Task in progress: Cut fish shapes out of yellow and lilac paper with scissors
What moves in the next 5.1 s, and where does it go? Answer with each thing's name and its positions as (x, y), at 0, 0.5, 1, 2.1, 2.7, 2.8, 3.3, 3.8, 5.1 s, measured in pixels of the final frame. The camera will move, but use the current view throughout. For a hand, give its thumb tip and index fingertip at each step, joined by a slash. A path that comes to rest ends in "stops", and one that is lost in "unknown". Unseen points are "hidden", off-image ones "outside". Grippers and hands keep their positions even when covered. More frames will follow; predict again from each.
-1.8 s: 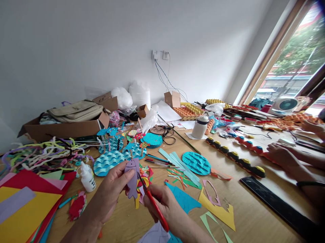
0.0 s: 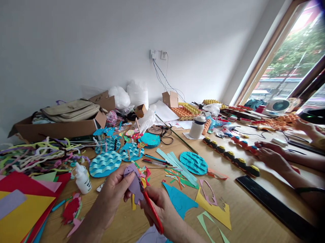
lilac paper fish cutout: (134, 183) (136, 185) (135, 184) (135, 187) (135, 188) (135, 188) (134, 190) (134, 192) (133, 194)
left hand: (137, 172)/(135, 178) (139, 174)/(138, 178) (139, 173)/(137, 179) (138, 172)/(135, 180) (136, 172)/(133, 182) (136, 173)/(133, 182) (137, 173)/(133, 184) (139, 176)/(135, 186) (138, 175)/(136, 184)

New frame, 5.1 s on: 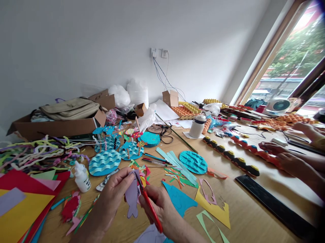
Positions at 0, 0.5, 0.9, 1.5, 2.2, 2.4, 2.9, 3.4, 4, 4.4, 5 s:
lilac paper fish cutout: (132, 192) (130, 197) (126, 199) (123, 202) (121, 202) (116, 202) (115, 202) (126, 199) (127, 198) (126, 200) (122, 202)
left hand: (138, 173)/(136, 183) (138, 175)/(135, 187) (137, 176)/(133, 188) (137, 178)/(134, 190) (135, 179)/(131, 188) (135, 179)/(129, 188) (134, 180)/(128, 188) (140, 175)/(137, 185) (141, 175)/(137, 185) (140, 177)/(137, 187) (137, 177)/(134, 186)
right hand: (137, 195)/(143, 208) (136, 193)/(146, 209) (136, 198)/(147, 210) (139, 202)/(148, 210) (139, 202)/(149, 209) (140, 205)/(150, 211) (137, 202)/(148, 213) (137, 198)/(146, 211) (137, 198)/(146, 209) (138, 197)/(147, 211) (139, 203)/(149, 210)

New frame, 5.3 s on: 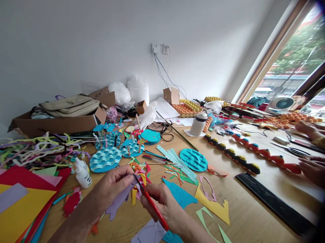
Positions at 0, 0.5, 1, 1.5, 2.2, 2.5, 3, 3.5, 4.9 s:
red-handled scissors: (149, 198) (148, 201) (147, 202) (149, 190) (151, 186) (149, 186) (148, 186) (155, 179) (151, 162)
lilac paper fish cutout: (120, 198) (114, 199) (111, 197) (112, 194) (102, 204) (107, 202) (94, 212) hidden (97, 209)
left hand: (136, 176)/(133, 185) (134, 178)/(128, 186) (133, 180)/(127, 187) (132, 175)/(128, 180) (109, 187)/(110, 177) (111, 186)/(113, 175) (93, 200)/(105, 194) (96, 216)/(110, 201) (131, 229)/(141, 227)
right hand: (141, 200)/(150, 207) (139, 202)/(151, 208) (140, 202)/(151, 210) (139, 188)/(147, 204) (142, 184)/(149, 194) (138, 192)/(145, 192) (139, 192)/(146, 193) (145, 181)/(151, 184) (149, 170)/(150, 166)

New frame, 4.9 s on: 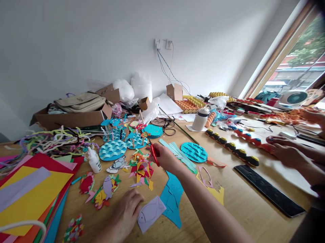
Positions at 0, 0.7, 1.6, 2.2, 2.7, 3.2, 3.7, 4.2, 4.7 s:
red-handled scissors: (153, 152) (149, 156) (158, 171) (148, 197) (150, 201) (152, 170) (150, 163) (158, 151) (159, 145)
lilac paper rectangle with fish outline: (151, 214) (151, 214) (151, 214) (151, 214) (148, 211) (148, 176) (139, 165) (136, 157) (134, 146)
left hand: (136, 206)/(145, 205) (135, 201)/(144, 204) (141, 168)/(141, 161) (125, 213)/(132, 205) (129, 213)/(136, 203) (149, 178)/(145, 177) (145, 166)/(142, 160) (134, 152)/(133, 155) (125, 142)/(131, 140)
right hand: (151, 158)/(152, 155) (152, 161)/(151, 159) (158, 171)/(159, 175) (156, 202)/(151, 196) (158, 204)/(154, 200) (152, 178)/(155, 176) (148, 168)/(151, 165) (148, 159)/(152, 155) (146, 149)/(152, 146)

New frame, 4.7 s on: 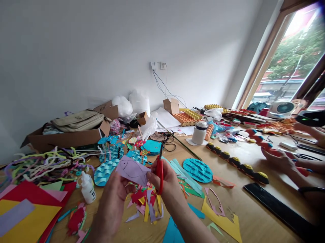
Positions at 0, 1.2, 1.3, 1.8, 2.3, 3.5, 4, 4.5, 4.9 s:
red-handled scissors: (160, 168) (158, 172) (157, 173) (150, 193) (153, 200) (156, 202) stops
lilac paper rectangle with fish outline: (134, 171) (126, 173) (124, 172) (109, 168) (116, 171) (118, 173) (122, 172) stops
left hand: (123, 168)/(130, 163) (143, 177)/(140, 174) (139, 175)/(136, 173) (126, 173)/(125, 172) (132, 174)/(131, 174) (132, 176)/(131, 179) (135, 177)/(135, 176) (137, 180)/(138, 181) (137, 179)/(138, 180)
right hand: (146, 174)/(152, 170) (144, 176)/(151, 174) (144, 177)/(149, 176) (144, 194)/(153, 204) (146, 199)/(156, 210) (146, 201)/(160, 213) (147, 202)/(163, 210) (146, 203)/(158, 213) (145, 203)/(160, 211)

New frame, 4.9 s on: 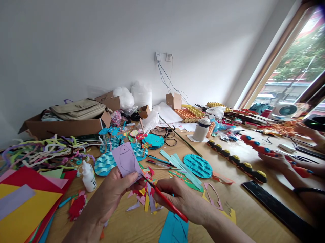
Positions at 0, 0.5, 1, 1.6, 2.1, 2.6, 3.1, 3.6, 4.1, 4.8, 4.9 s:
lilac paper rectangle with fish outline: (127, 163) (127, 163) (128, 163) (128, 164) (129, 165) (131, 166) (132, 168) (131, 169) (132, 170) stops
left hand: (143, 172)/(143, 172) (143, 171)/(143, 173) (143, 172)/(143, 172) (142, 172)/(143, 171) (144, 174)/(146, 175) (143, 173)/(145, 174) (143, 176)/(145, 179) (141, 175)/(143, 181) (142, 177)/(143, 187) stops

